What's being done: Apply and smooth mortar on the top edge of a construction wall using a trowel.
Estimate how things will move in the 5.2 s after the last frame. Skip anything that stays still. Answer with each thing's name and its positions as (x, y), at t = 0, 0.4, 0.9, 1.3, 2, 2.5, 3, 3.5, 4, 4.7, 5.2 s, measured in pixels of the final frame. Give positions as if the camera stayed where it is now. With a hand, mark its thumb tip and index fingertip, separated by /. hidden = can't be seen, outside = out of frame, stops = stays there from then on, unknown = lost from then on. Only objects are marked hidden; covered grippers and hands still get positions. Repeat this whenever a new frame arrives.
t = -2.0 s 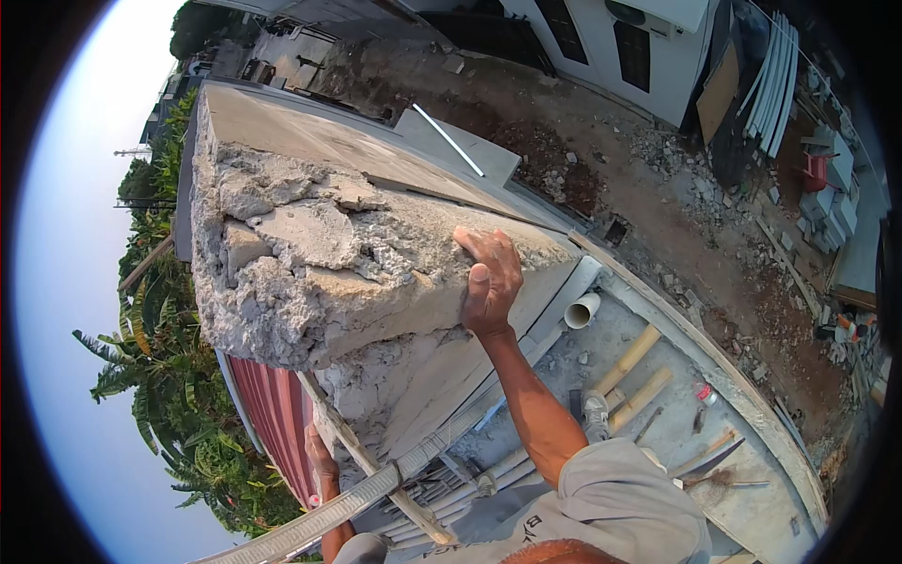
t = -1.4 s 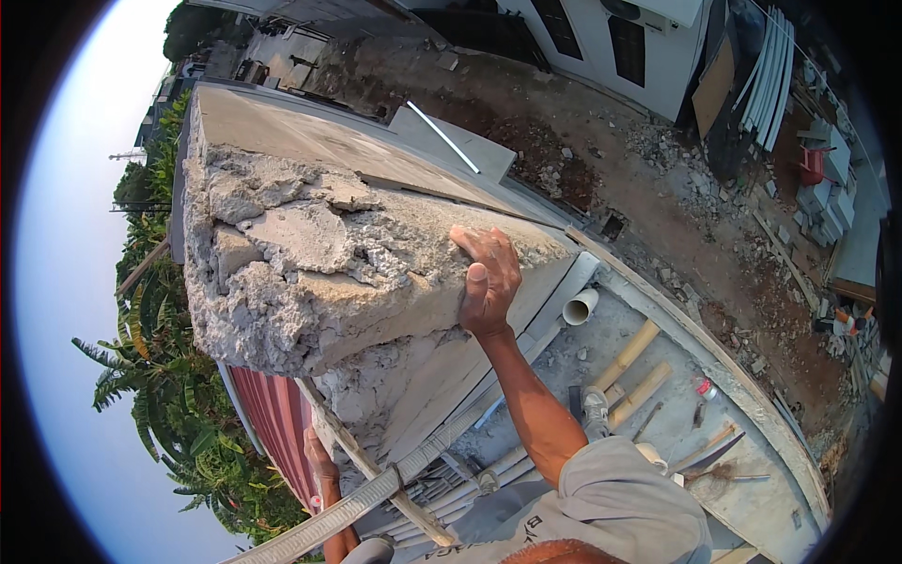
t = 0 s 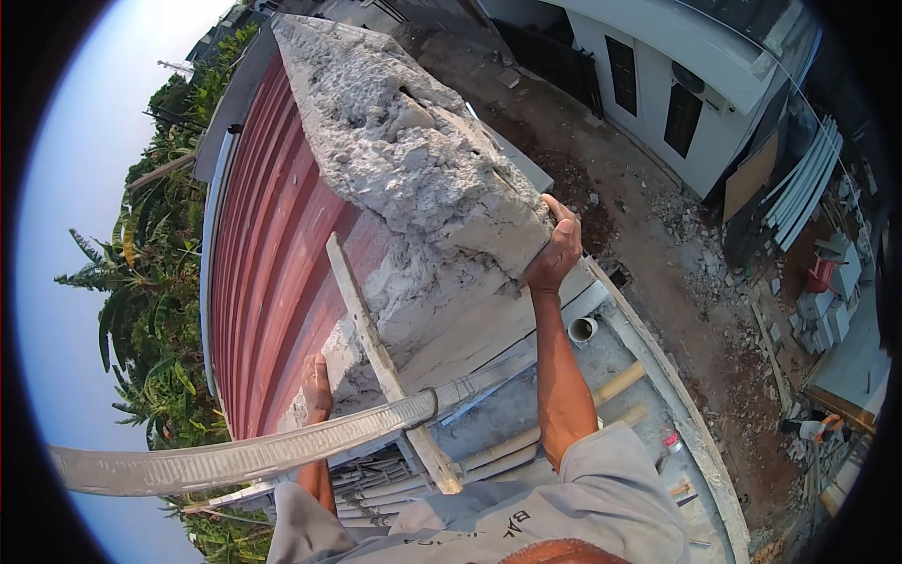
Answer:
left hand: (318, 357)/(326, 358) (352, 340)/(352, 330) (347, 349)/(349, 315) (356, 431)/(353, 403) (483, 527)/(485, 527) (460, 551)/(469, 552) (404, 555)/(401, 554) outside (362, 550)/(376, 545) (328, 552)/(340, 553) (323, 561)/(331, 559)
right hand: (570, 222)/(549, 198) (598, 216)/(603, 192) (613, 465)/(618, 464) (524, 489)/(533, 485) (296, 422)/(282, 405) (308, 404)/(299, 386) (297, 401)/(293, 387) (298, 442)/(289, 431) (284, 461)/(273, 452) (298, 455)/(288, 444) (292, 466)/(286, 456)

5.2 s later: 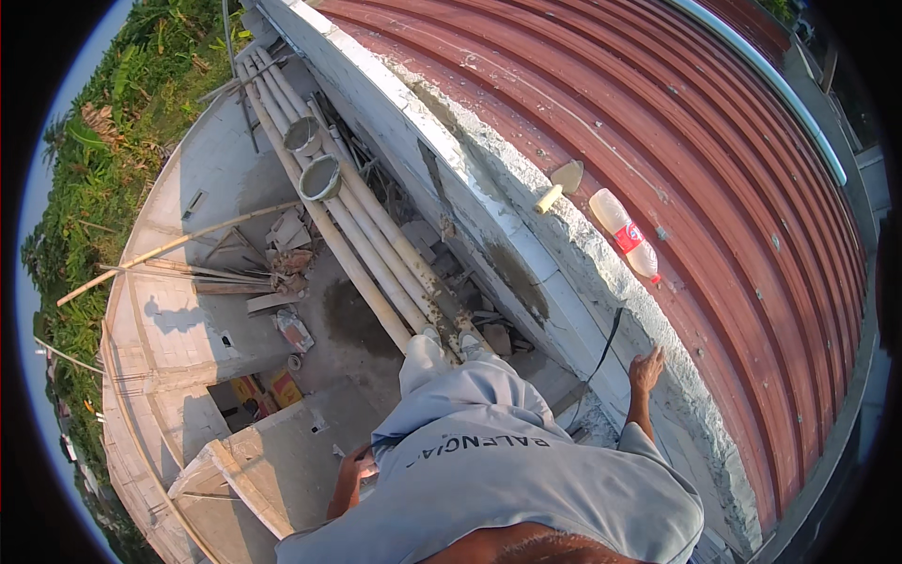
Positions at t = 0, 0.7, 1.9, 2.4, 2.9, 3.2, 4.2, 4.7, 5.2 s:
steel trowel with pale handle: (561, 185) (561, 185) (561, 185) (561, 185) (565, 183) (573, 192) (353, 156) (338, 142) (329, 157)
left hand: (385, 436)/(379, 423) (333, 381)/(339, 367) (347, 341)/(350, 335) (316, 335)/(322, 326) (319, 301)/(320, 307) (311, 280)/(313, 275) (325, 243)/(317, 252) (335, 221)/(323, 226) (340, 224)/(330, 221)
right hand: (636, 359)/(654, 345) (497, 398)/(491, 397) (461, 378)/(457, 373) (512, 379)/(511, 374) (545, 201)/(567, 197) (567, 205)/(568, 215) (361, 174)/(377, 169) (346, 155)/(357, 147) (341, 164)/(342, 161)

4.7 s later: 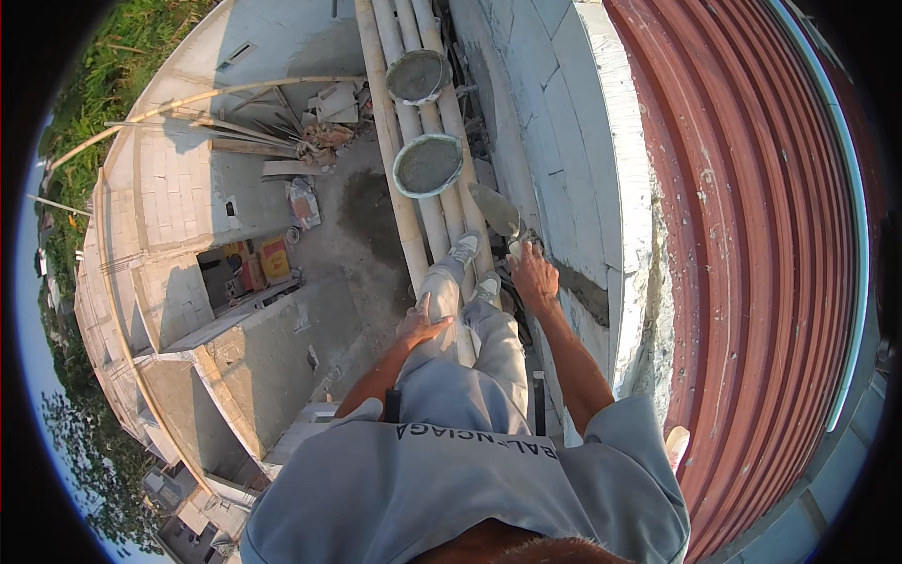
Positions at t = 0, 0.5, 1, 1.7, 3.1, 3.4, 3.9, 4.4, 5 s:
steel trowel with pale handle: (503, 220) (451, 154) (443, 165) (434, 180) (554, 239) (645, 263) (655, 138) (610, 87) (624, 119)
left hand: (451, 322)/(423, 293) (447, 304)/(432, 284) (443, 292)/(430, 277) (434, 286)/(424, 272) (515, 26)/(491, 20) (605, 14)/outside (596, 22)/(592, 4) (594, 28)/(597, 13) (595, 30)/(598, 13)
right hand: (508, 256)/(525, 244) (466, 179)/(468, 171) (454, 181)/(456, 178) (435, 196)/(441, 188) (558, 288)/(568, 278) (640, 320)/(639, 313) (661, 178)/(659, 175) (620, 139)/(624, 121) (637, 132)/(634, 143)

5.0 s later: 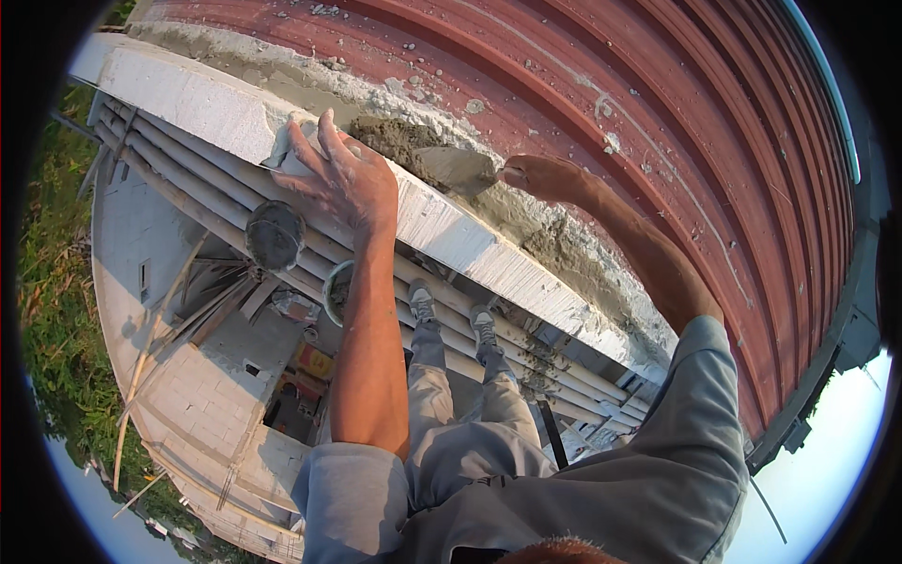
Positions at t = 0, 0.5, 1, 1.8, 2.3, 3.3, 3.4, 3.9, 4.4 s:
steel trowel with pale handle: (468, 172) (421, 126) (467, 184) (464, 138) (426, 125) (405, 137) (443, 160) (547, 244) (580, 282)
left hand: (339, 144)/(318, 118) (338, 144)/(319, 116) (341, 142)/(321, 114) (337, 146)/(315, 118) (340, 145)/(321, 120) (338, 136)/(326, 113) (334, 137)/(322, 113) (332, 137)/(319, 113) (319, 140)/(264, 138)
right hand: (492, 176)/(499, 176) (464, 129)/(471, 121) (504, 187)/(513, 180) (516, 130)/(506, 109) (459, 113)/(462, 101) (428, 132)/(442, 121) (467, 157)/(481, 146) (583, 258)/(589, 249) (599, 354)/(611, 326)

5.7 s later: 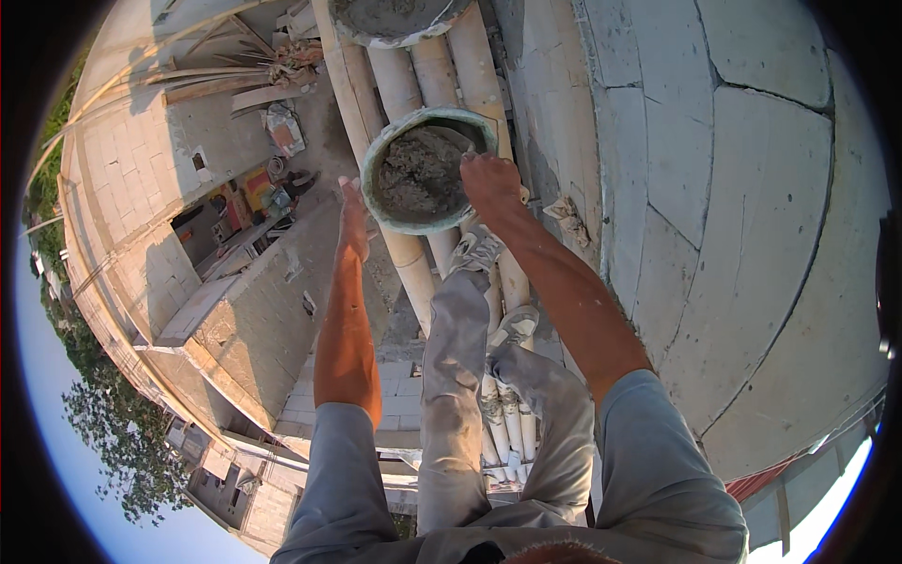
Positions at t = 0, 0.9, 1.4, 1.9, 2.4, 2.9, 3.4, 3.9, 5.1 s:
steel trowel with pale handle: (454, 152) (435, 211) (590, 453) (719, 506) (773, 387) (780, 373) (822, 219) (813, 315) (748, 411)
left hand: (345, 174)/(360, 180) (307, 216)/(329, 211) unknown
right hand: (473, 175)/(474, 170) (471, 246)/(478, 226) (607, 502)/(611, 465) (699, 550)/(693, 524) (738, 443)/(754, 426) (789, 403)/(799, 387) (835, 256)/(832, 234) (828, 323)/(809, 337) (758, 433)/(758, 417)

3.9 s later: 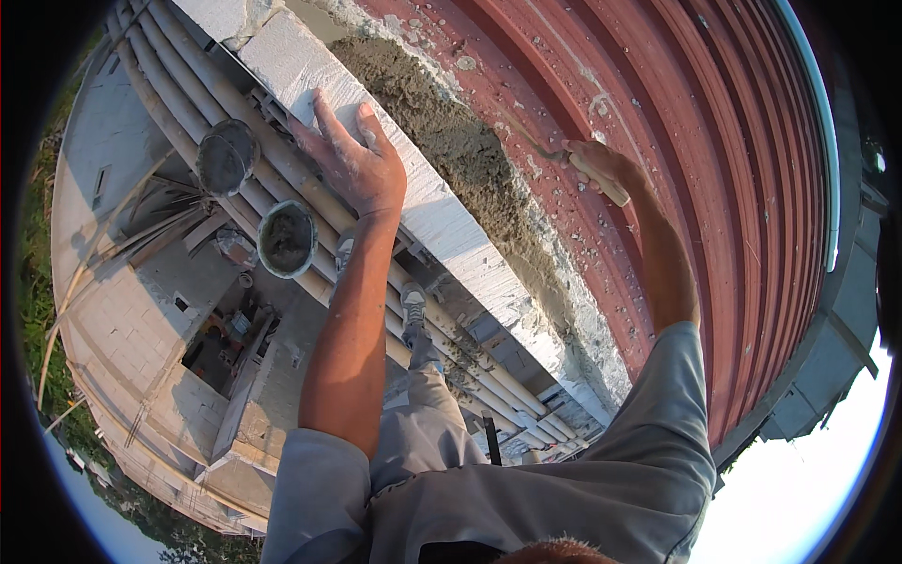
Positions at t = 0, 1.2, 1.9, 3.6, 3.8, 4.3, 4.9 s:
steel trowel with pale handle: (543, 149) (549, 260) (495, 158) (572, 311) (576, 287) (590, 348) (535, 251)
left hand: (370, 107)/(320, 90) (365, 105)/(309, 93) (366, 108)/(311, 94) (360, 98)/(306, 90) (358, 95)/(301, 88) (353, 93)/(298, 87) (351, 92)/(295, 87)
right hand: (567, 141)/(568, 166) (579, 272)/(583, 259) (535, 131)/(526, 125) (596, 326)/(603, 321) (604, 309)/(610, 303) (609, 368)/(617, 363) (563, 271)/(569, 258)

